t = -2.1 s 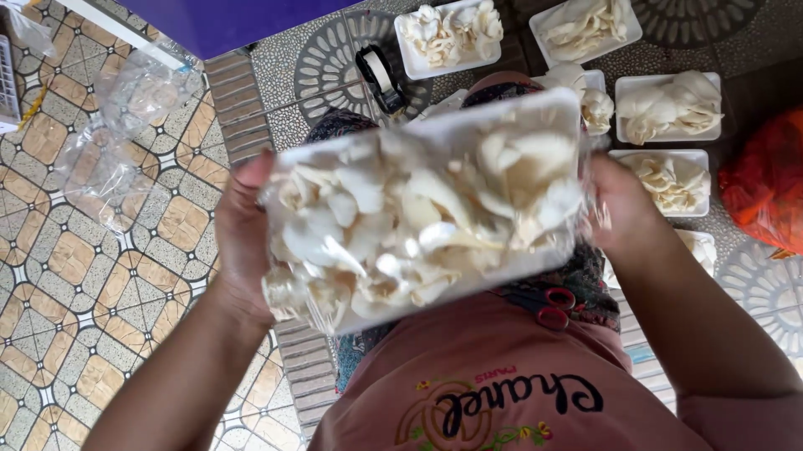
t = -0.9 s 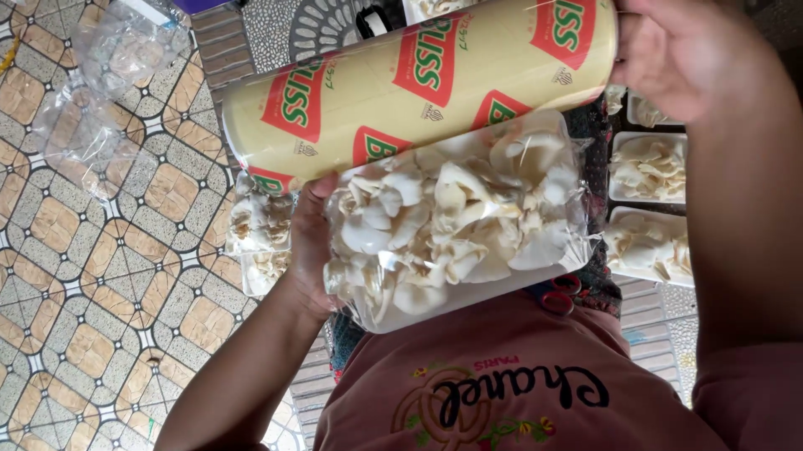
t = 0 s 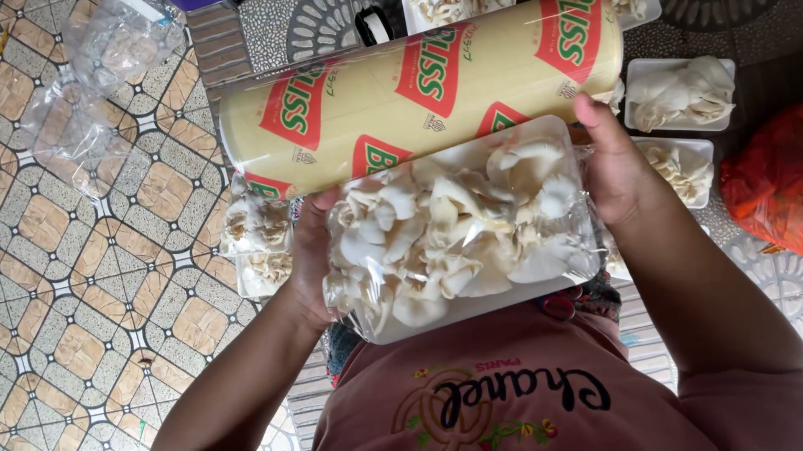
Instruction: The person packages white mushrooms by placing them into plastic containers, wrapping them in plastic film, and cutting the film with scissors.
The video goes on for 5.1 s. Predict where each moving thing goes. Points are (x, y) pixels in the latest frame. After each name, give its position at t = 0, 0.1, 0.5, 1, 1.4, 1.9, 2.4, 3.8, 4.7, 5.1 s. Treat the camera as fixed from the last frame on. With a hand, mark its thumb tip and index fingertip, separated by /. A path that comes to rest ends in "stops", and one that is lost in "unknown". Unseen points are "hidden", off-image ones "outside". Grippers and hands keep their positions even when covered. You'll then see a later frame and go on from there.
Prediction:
white tray of mushrooms in plastic film: (459, 231) (457, 234) (463, 235) (466, 238) (474, 242) (473, 243) (479, 248) (452, 251) (454, 271) (462, 281)
scissors with blue and pink handles: (558, 302) (558, 302) (558, 302) (558, 302) (558, 302) (558, 302) hidden hidden (640, 162) (626, 156)
left hand: (342, 189)/(392, 180) (341, 192)/(396, 185) (343, 201)/(394, 184) (355, 212)/(414, 199) (366, 202)/(423, 196) (277, 262)/(343, 227) (327, 223)/(393, 210) (357, 177)/(390, 171) (369, 202)/(414, 199) (371, 206)/(408, 199)
right hand: (579, 102)/(506, 103) (569, 101)/(519, 100) (554, 103)/(523, 101) (536, 134)/(519, 141) (528, 134)/(511, 130) (529, 136)/(510, 129) (531, 140)/(516, 137) (570, 316)/(571, 322) (641, 190)/(657, 142) (643, 128)/(644, 141)

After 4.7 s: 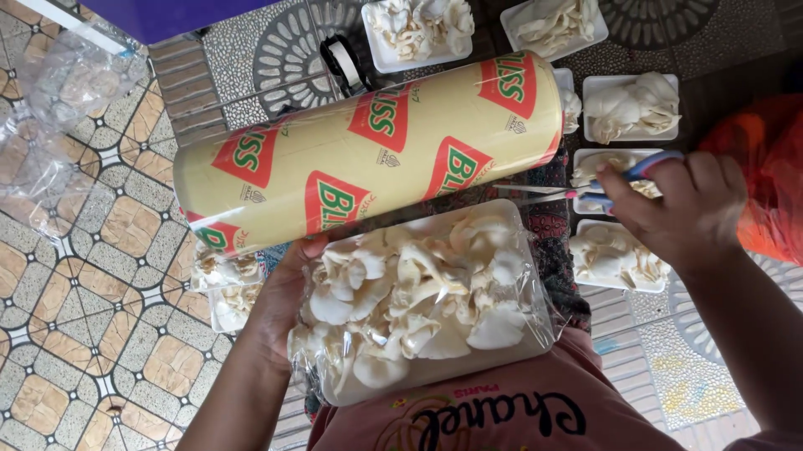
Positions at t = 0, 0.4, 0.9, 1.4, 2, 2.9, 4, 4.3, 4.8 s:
white tray of mushrooms in plastic film: (420, 301) (429, 309) (431, 312) (432, 317) (421, 326) (426, 330) (407, 339) (402, 349) (274, 431)
yellow Bliss plastic film roll: (370, 153) (370, 153) (370, 153) (370, 153) (370, 153) (370, 153) (383, 165) (370, 159) (377, 177)
scissors with blue and pink handles: (580, 192) (564, 188) (568, 176) (532, 184) (491, 200) (464, 218) (327, 76) (345, 7) (347, 51)
left hand: (331, 240)/(379, 231) (334, 243)/(373, 231) (332, 245)/(363, 228) (337, 252)/(365, 231) (330, 249)/(363, 237) (330, 259)/(369, 236) (324, 258)/(362, 257) (307, 276)/(329, 277) outside
right hand: (591, 211)/(601, 166) (586, 154)/(588, 166) (580, 159)/(575, 179) (557, 168)/(534, 179) (538, 175)/(534, 180) (523, 197)/(505, 194) (346, 140)/(376, 102) (358, 89)/(387, 57) (359, 120)/(387, 91)

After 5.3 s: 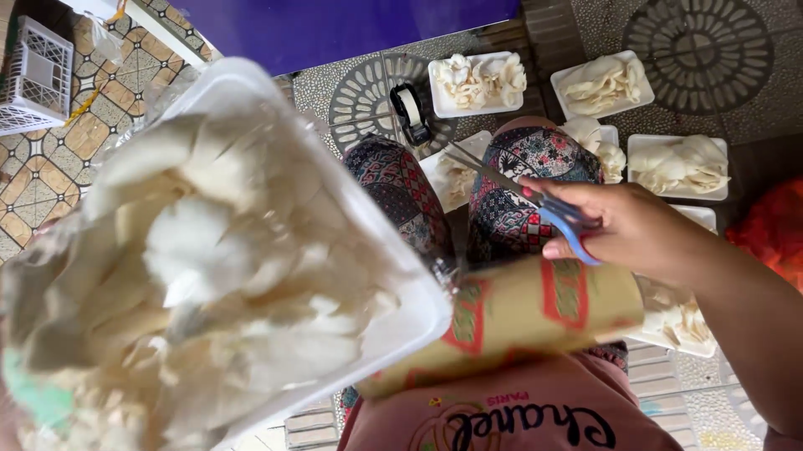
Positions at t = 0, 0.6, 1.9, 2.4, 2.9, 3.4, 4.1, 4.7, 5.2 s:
white tray of mushrooms in plastic film: (362, 354) (406, 279) (471, 283) (463, 270) (476, 265) (461, 245) (462, 248) (472, 261) (475, 268)
yellow Bliss plastic film roll: (489, 323) (646, 278) stops
scissors with blue and pink handles: (533, 197) hidden (503, 221) stops
right hand: (550, 263)/(524, 191) (478, 234)/(477, 217) (562, 204)/(529, 209) (511, 155)/(490, 173) (522, 145)/(496, 161) (574, 191)/(559, 199) (633, 170)/(625, 177) (606, 186)/(595, 207) (601, 212)/(561, 187)

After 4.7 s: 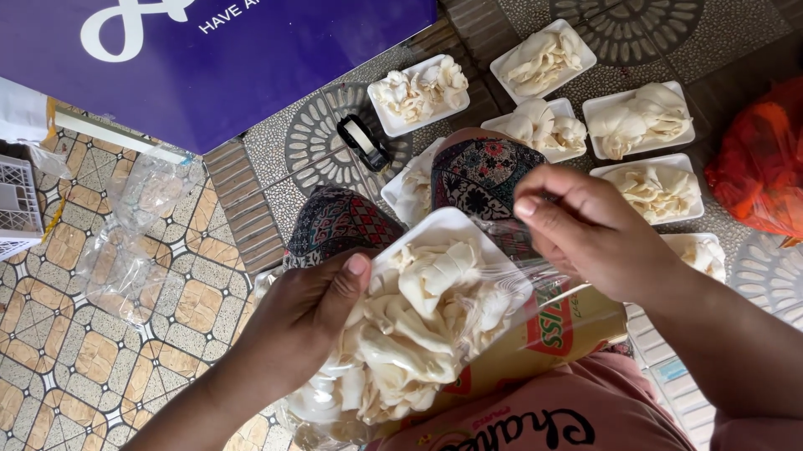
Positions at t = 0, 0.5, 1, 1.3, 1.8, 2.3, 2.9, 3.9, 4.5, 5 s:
white tray of mushrooms in plastic film: (412, 323) (416, 330) (418, 341) (415, 334) (416, 326) (412, 341) (403, 338) (404, 342) (389, 334) (402, 256)
left hand: (361, 265)/(351, 315) (368, 270)/(360, 316) (363, 292)/(401, 308) (352, 285)/(396, 298) (347, 274)/(386, 255) (427, 255)/(459, 216) (356, 250)/(410, 264) (367, 257)/(414, 264) (339, 249)/(395, 249) (288, 97)/(361, 130)
right hand: (526, 207)/(524, 230) (529, 236)/(487, 216) (504, 225)/(472, 204) (450, 223)/(422, 216) (409, 261)/(394, 252) (413, 253)/(400, 271) (562, 267)/(554, 290) (563, 265)/(553, 282) (436, 273)/(444, 290) (477, 222)/(427, 236)

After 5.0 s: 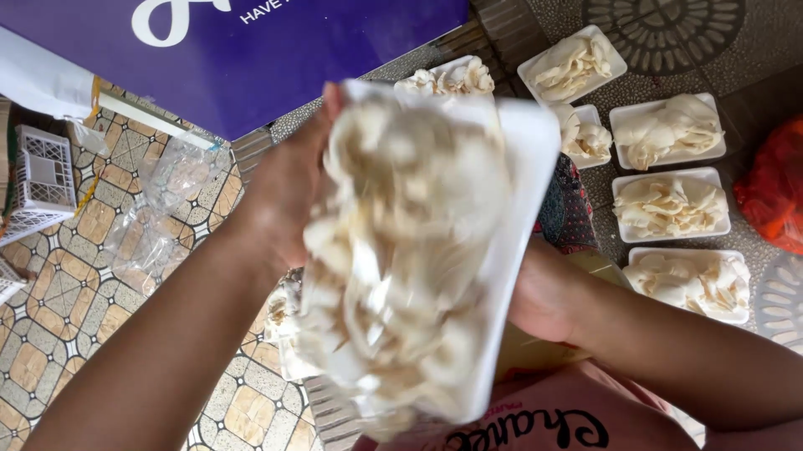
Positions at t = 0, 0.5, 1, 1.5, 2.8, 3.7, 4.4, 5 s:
white tray of mushrooms in plastic film: (424, 251) (500, 142) (446, 308) (455, 296) (456, 310) (485, 346) (476, 335) (480, 342)
left hand: (329, 92)/(393, 128) (301, 202)/(389, 151) (360, 242)/(418, 261) (395, 242)/(433, 260) (399, 263)/(423, 282) (384, 323)/(438, 297) (386, 293)/(437, 279) (392, 303)/(433, 304)
right hand: (500, 223)/(449, 234) (658, 98)/(558, 82) (465, 179)/(460, 181) (527, 145)/(521, 175) (608, 116)/(614, 125) (549, 160)/(558, 171) (552, 169)/(550, 182) (552, 184)/(549, 196)

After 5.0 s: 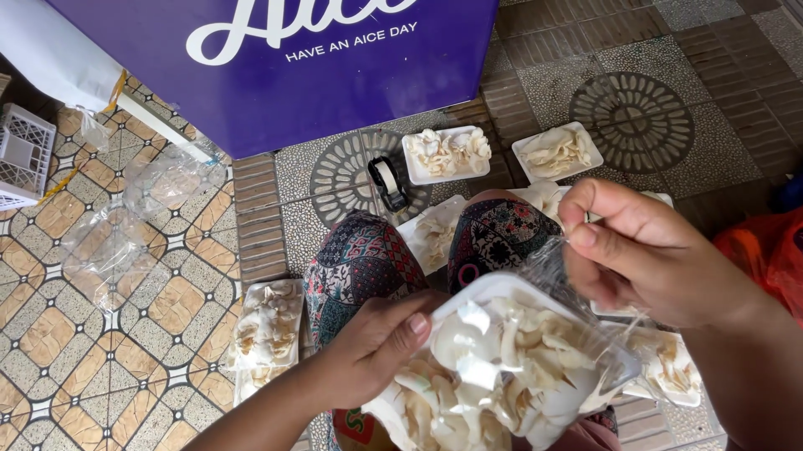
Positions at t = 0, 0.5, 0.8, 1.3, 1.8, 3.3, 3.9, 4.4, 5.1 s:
white tray of mushrooms in plastic film: (499, 370) (502, 374) (500, 374) (513, 373) (512, 375) (517, 369) (493, 377) (475, 368) (443, 325)
left hand: (426, 322)/(452, 333) (420, 329)/(457, 321) (469, 318)/(507, 247) (459, 291)/(505, 287) (469, 296)/(509, 291) (467, 294)/(503, 290) (443, 321)/(486, 307) (392, 270)/(460, 290) (379, 225)/(440, 259)
right hand: (572, 239)/(567, 249) (487, 275)/(483, 288) (467, 299)/(447, 288) (585, 330)/(583, 354) (596, 332)/(624, 356) (654, 282)/(649, 301) (556, 284)/(557, 301) (542, 343)/(475, 333) (549, 258)/(506, 247)

